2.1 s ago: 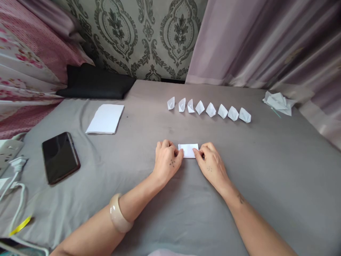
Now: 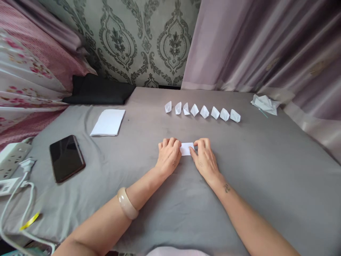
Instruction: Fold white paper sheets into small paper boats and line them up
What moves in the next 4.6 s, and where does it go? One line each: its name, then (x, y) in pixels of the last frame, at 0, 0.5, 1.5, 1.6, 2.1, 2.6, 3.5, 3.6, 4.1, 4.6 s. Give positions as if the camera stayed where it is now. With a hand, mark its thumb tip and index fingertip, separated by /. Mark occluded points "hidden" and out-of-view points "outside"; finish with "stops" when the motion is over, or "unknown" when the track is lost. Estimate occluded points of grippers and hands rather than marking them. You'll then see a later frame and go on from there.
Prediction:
white paper sheet being folded: (186, 149) (183, 149) (185, 150) (185, 148) (186, 149) (180, 140) (176, 140) stops
left hand: (177, 150)/(180, 148) (169, 158)/(181, 154) (169, 157)/(175, 157) (174, 153)/(175, 152) (179, 153)/(183, 152) (169, 154)/(177, 140) (172, 147)/(174, 149) (172, 146)/(174, 148) (171, 146)/(171, 148) (170, 146)/(171, 148)
right hand: (191, 147)/(192, 147) (188, 162)/(182, 153) (196, 161)/(194, 154) (195, 157)/(195, 155) (193, 152)/(187, 144) (191, 150)/(182, 148) (185, 147)/(182, 149) stops

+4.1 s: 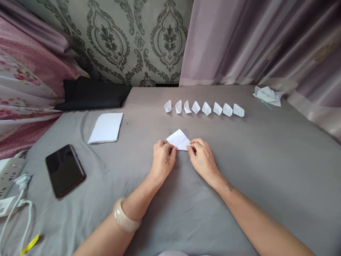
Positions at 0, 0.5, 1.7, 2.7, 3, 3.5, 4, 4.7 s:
white paper sheet being folded: (179, 141) (179, 141) (179, 141) (181, 142) (180, 141) (178, 146) (184, 148) (188, 147)
left hand: (174, 148)/(175, 150) (174, 148)/(175, 150) (173, 147)/(178, 146) (174, 147)/(174, 136) (173, 147)/(170, 137) (168, 147)/(167, 141) (179, 164)/(185, 154) (184, 153)/(185, 156)
right hand: (190, 146)/(187, 149) (190, 146)/(188, 149) (189, 146)/(189, 148) (179, 161)/(178, 148) (184, 160)/(185, 150) (185, 157)/(182, 149) (194, 154)/(186, 155) (201, 163)/(188, 160)

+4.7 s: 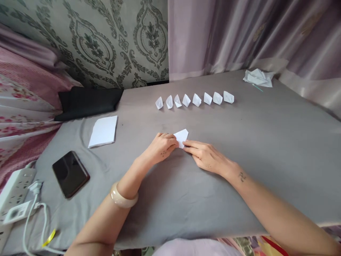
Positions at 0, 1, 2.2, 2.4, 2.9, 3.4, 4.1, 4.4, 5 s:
left hand: (177, 145)/(178, 148) (178, 141)/(176, 144) (175, 138)/(173, 143) (176, 138)/(173, 143) (175, 137)/(173, 142) (176, 137)/(174, 141) (182, 165)/(181, 146) (180, 162)/(178, 145) (170, 142)/(174, 141)
right hand: (194, 151)/(181, 151) (196, 152)/(181, 150) (193, 151)/(180, 152) (193, 151)/(182, 153) (191, 150)/(180, 151) (190, 149)/(182, 153) (190, 150)/(182, 154) (190, 150)/(182, 154) (180, 154)/(178, 153)

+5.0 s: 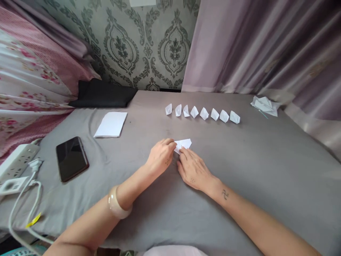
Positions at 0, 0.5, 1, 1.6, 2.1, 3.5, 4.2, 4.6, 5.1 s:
left hand: (173, 148)/(177, 148) (177, 151)/(179, 153) (181, 154)/(180, 154) (180, 151)/(179, 144) (176, 148)/(177, 145) (169, 150)/(173, 154) (171, 162)/(173, 156) (174, 148)/(170, 152) (174, 149)/(174, 146)
right hand: (180, 162)/(178, 160) (189, 151)/(181, 146) (185, 151)/(184, 146) (187, 149)/(184, 142) (186, 149)/(185, 146) (193, 152)/(187, 152) (181, 158)/(178, 147) (190, 149)/(192, 151) (188, 151)/(183, 139)

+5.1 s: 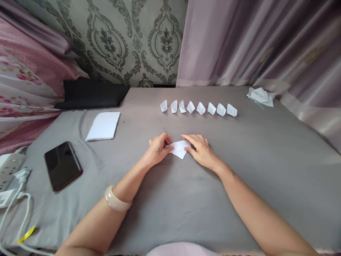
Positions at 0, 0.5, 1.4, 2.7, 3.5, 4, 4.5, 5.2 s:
white paper sheet being folded: (180, 149) (182, 146) (181, 145) (180, 145) (182, 144) (180, 145) (180, 145) (185, 138)
left hand: (172, 147)/(172, 143) (173, 143)/(173, 144) (173, 150)/(173, 153) (169, 147)/(167, 151) (175, 153)/(178, 154) (160, 158)/(172, 153) (164, 142)/(171, 141) (178, 139)/(178, 135)
right hand: (187, 147)/(181, 136) (190, 146)/(186, 133) (190, 150)/(188, 152) (190, 145)/(194, 151) (179, 156)/(177, 151) (185, 156)/(186, 146) (185, 147)/(185, 138) (190, 144)/(188, 145)

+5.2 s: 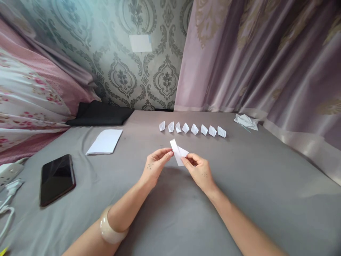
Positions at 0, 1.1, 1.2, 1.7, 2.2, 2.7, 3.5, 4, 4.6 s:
white paper sheet being folded: (178, 153) (179, 162) (179, 161) (177, 155) (177, 155) (179, 157) (180, 164) (173, 168) (176, 171)
left hand: (172, 153)/(172, 150) (176, 156)/(178, 154) (176, 156)/(178, 154) (176, 155)/(179, 152) (177, 156)/(179, 151) (178, 157)/(181, 152) (179, 158)/(181, 154) (173, 152)/(175, 155) (177, 157)/(177, 159)
right hand: (183, 158)/(182, 160) (184, 162)/(177, 155) (184, 162)/(175, 154) (182, 162)/(176, 149) (180, 159)/(175, 150) (180, 155)/(177, 155) (180, 155)/(178, 160) (176, 159)/(176, 165) (178, 158)/(178, 159)

